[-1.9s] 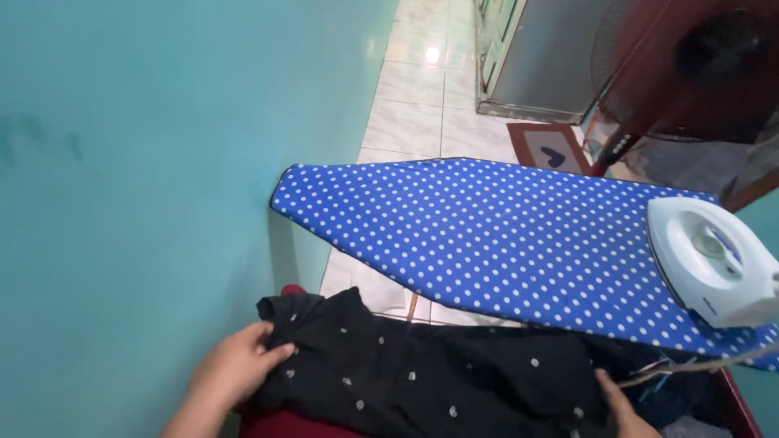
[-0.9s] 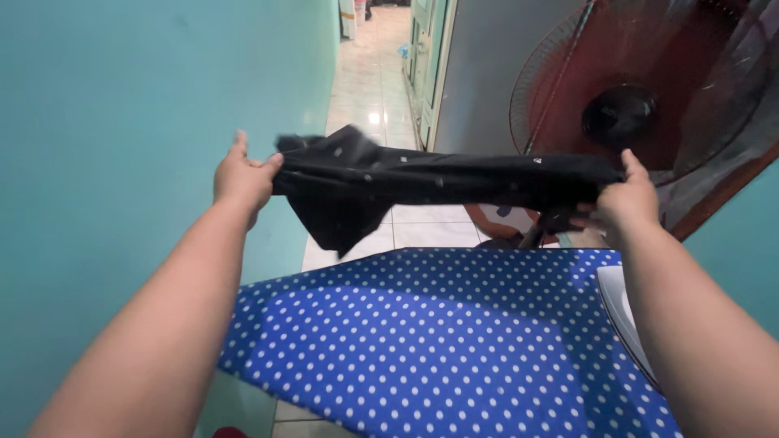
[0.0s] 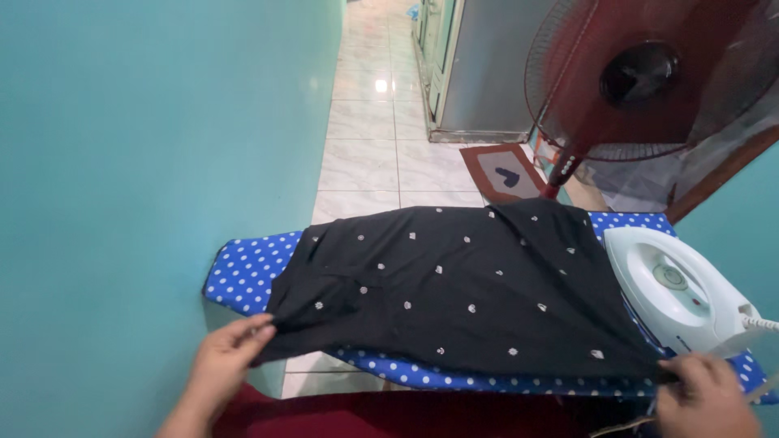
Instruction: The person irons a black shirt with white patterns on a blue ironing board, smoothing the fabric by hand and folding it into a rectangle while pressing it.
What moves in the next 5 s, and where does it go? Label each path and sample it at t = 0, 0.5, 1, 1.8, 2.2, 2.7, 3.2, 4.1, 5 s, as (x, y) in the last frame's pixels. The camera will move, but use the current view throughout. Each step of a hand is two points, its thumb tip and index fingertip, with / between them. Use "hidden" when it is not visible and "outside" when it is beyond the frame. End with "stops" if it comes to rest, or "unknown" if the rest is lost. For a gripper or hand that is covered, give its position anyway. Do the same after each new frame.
black shirt with white patterns: (450, 292) (466, 301) (450, 308) (450, 304) (431, 307) (435, 290) (430, 293) (429, 301) (444, 292)
left hand: (265, 336)/(266, 324) (261, 304)/(255, 293) (325, 225)/(306, 235) (311, 217)/(298, 194) (268, 228)/(244, 219) (245, 305)/(251, 313) (237, 311)/(232, 314) (261, 221)/(257, 226) (278, 238)/(253, 221)
right hand: (664, 390)/(660, 368) (663, 302)/(664, 287) (566, 207)/(581, 208) (613, 178)/(618, 158) (533, 282)/(544, 251) (639, 343)/(652, 330) (649, 356)/(651, 342) (579, 218)/(596, 220) (632, 203)/(639, 196)

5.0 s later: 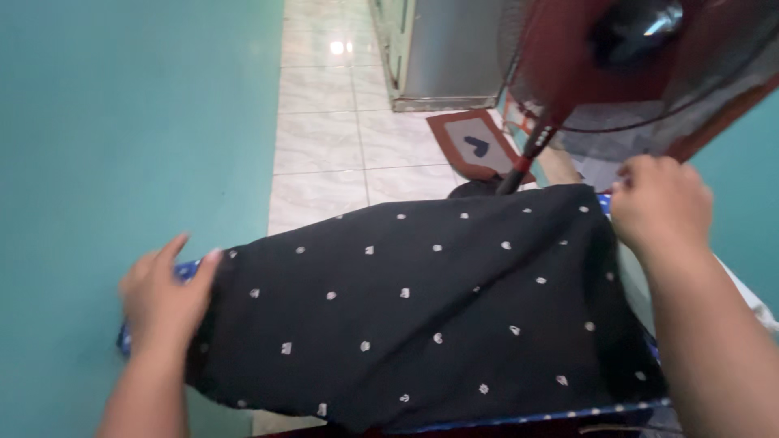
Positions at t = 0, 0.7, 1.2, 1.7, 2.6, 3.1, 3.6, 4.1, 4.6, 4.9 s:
black shirt with white patterns: (420, 310) (423, 316) (411, 331) (402, 342) (365, 344) (397, 321) (433, 304) (470, 303) (468, 309) (442, 335)
white electric iron: (694, 292) (694, 292) (694, 292) (678, 259) (290, 325) (385, 297) stops
left hand: (213, 262)/(179, 243) (152, 362)/(173, 354) (179, 355)/(189, 354) (210, 346)/(204, 320) (163, 340)/(180, 317) (147, 345)/(175, 319) (156, 319)/(198, 299) (271, 325)/(249, 302) (268, 350)/(239, 339) (258, 359)/(240, 343)
right hand: (629, 192)/(636, 182) (696, 364)/(701, 383) (666, 309)/(702, 313) (633, 273)/(674, 279) (232, 320)/(286, 299) (593, 218)/(626, 224) (639, 208)/(654, 202) (668, 307)/(701, 288) (687, 314)/(723, 294) (387, 301)/(402, 253)

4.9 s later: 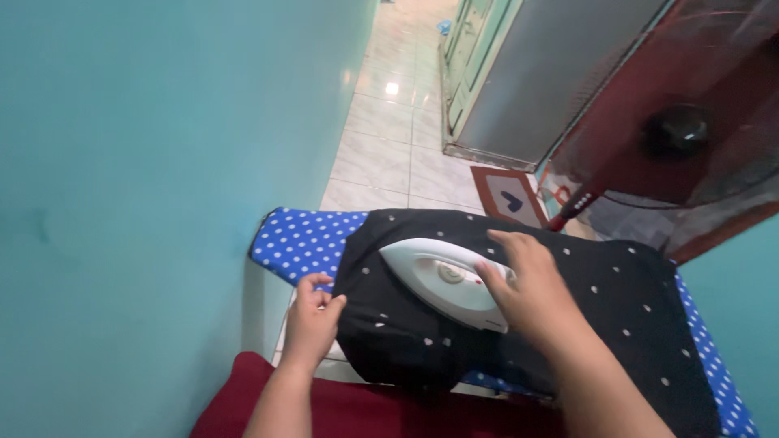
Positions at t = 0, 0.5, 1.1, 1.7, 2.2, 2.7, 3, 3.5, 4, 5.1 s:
black shirt with white patterns: (511, 310) (494, 296) (506, 298) (511, 296) (514, 297) (513, 293) (494, 294) (486, 290) stops
white electric iron: (450, 281) (436, 268) (420, 268) (514, 300) (529, 331) (612, 341) (634, 356) (612, 349) (536, 317) (548, 357)
left hand: (342, 297)/(328, 281) (348, 299)/(341, 294) (353, 297)/(334, 299) (349, 293)/(339, 290) (371, 289)/(363, 261) (348, 277)/(344, 260) (324, 236)/(327, 232) (318, 265)/(318, 242) (325, 267)/(320, 247) (329, 255)/(320, 241)
right hand: (480, 267)/(494, 237) (423, 227)/(444, 244) (405, 234)/(428, 243) (511, 261)/(527, 276) (529, 289)/(542, 302) (623, 297)/(637, 313) (649, 323)/(660, 340) (618, 315)/(634, 329) (530, 291)/(550, 292) (542, 344)/(564, 336)

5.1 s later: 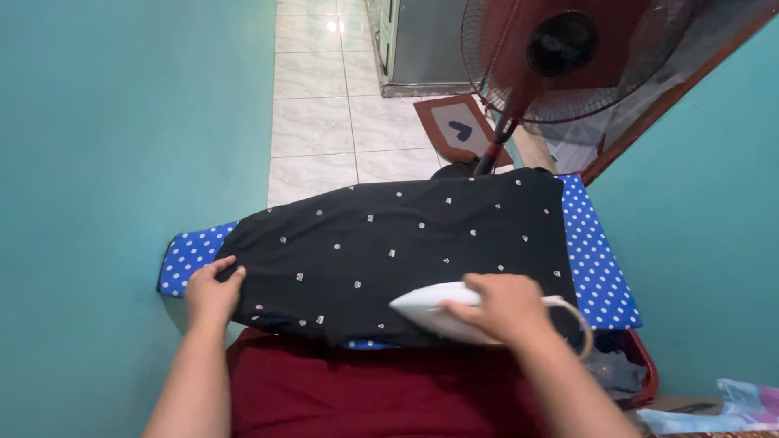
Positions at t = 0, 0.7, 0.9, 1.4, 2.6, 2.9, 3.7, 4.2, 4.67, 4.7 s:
black shirt with white patterns: (399, 258) (399, 260) (406, 263) (381, 263) (363, 255) (373, 261) (376, 266) (368, 263) (361, 265) (361, 265)
white electric iron: (460, 313) (594, 269) (594, 268) (600, 265) (600, 265) (600, 265) (593, 262) (495, 314) (481, 308) (481, 303)
left hand: (242, 269)/(231, 258) (240, 255)/(227, 250) (263, 226)/(225, 219) (231, 220)/(201, 210) (277, 348)/(283, 334) (257, 345)/(266, 333) (230, 293)/(201, 300) (180, 290)/(171, 296) (180, 293)/(178, 278) (178, 294)/(178, 278)
right hand: (444, 307)/(469, 291) (596, 234)/(626, 249) (598, 232)/(625, 253) (591, 239)/(623, 234) (528, 308)/(545, 285) (552, 304)/(563, 289) (590, 252)/(620, 253) (486, 305)/(510, 290) (469, 291)/(496, 284) (467, 286)/(495, 282)

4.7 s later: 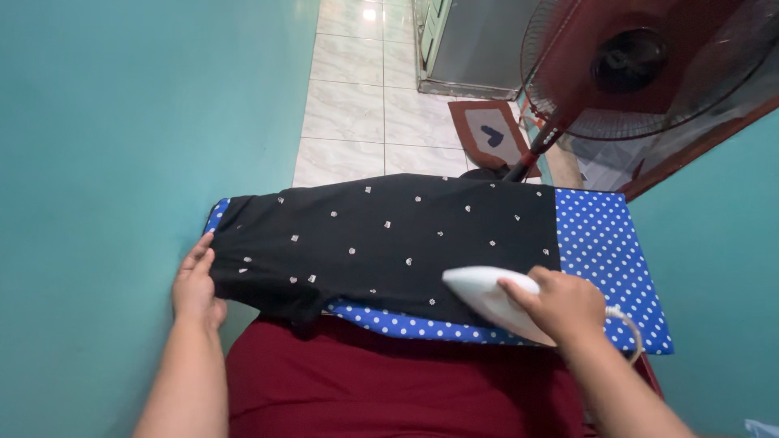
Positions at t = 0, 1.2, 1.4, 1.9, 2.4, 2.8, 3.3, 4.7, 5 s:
black shirt with white patterns: (392, 249) (388, 251) (385, 253) (393, 248) (393, 248) (393, 248) (393, 248) (395, 247) (407, 272)
white electric iron: (511, 304) (510, 309) (556, 314) (413, 285) (548, 269) (503, 320) (510, 267) (627, 272) (627, 272)
left hand: (210, 251)/(212, 236) (221, 266)/(208, 242) (224, 268)/(207, 245) (325, 247)/(314, 221) (338, 256)/(310, 226) (334, 257)/(304, 225) (418, 260)/(393, 225) (227, 258)/(219, 267) (198, 299)/(202, 301)
right hand: (501, 285)/(529, 286) (504, 295)/(525, 286) (553, 294)/(574, 297) (403, 271)/(431, 263) (550, 238)/(572, 257) (504, 313)/(522, 295) (512, 244)/(530, 250) (546, 297)/(562, 297) (602, 338)/(629, 344)

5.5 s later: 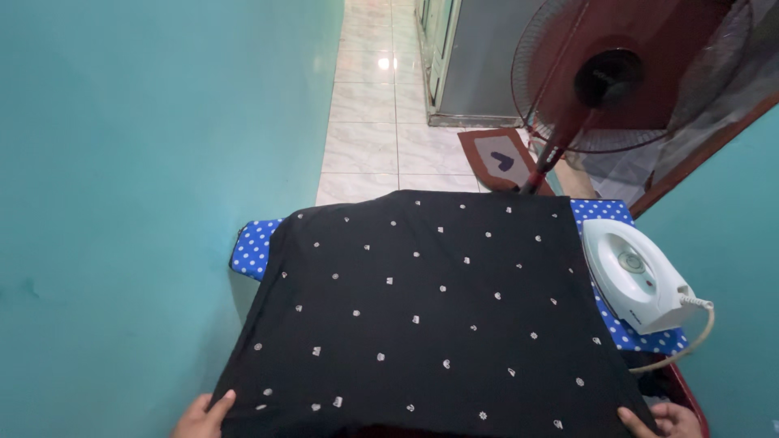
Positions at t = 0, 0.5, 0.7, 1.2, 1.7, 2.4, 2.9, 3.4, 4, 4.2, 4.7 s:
black shirt with white patterns: (426, 310) (429, 303) (431, 302) (430, 308) (418, 301) (418, 299) (417, 294) (424, 295) (419, 295) stops
white electric iron: (635, 273) (635, 273) (634, 267) (518, 277) (548, 289) (487, 282) (354, 250) (332, 240) (363, 258) (439, 270) (549, 296)
left hand: (237, 389)/(231, 398) (261, 309)/(240, 297) (287, 270)/(268, 281) (290, 253)/(266, 242) (275, 239)/(261, 223) (275, 248)/(268, 226) (271, 244)/(271, 232) (267, 243)/(271, 230) (265, 242)/(261, 227) stops
right hand: (617, 405)/(637, 407) (625, 307)/(664, 307) (633, 258)/(691, 256) (525, 270)/(554, 266) (542, 263)/(573, 277) (473, 263)/(503, 261) (342, 233)/(363, 227) (314, 224)/(342, 222) (349, 243)/(371, 228) (433, 256)/(452, 243) (548, 272)/(567, 276)

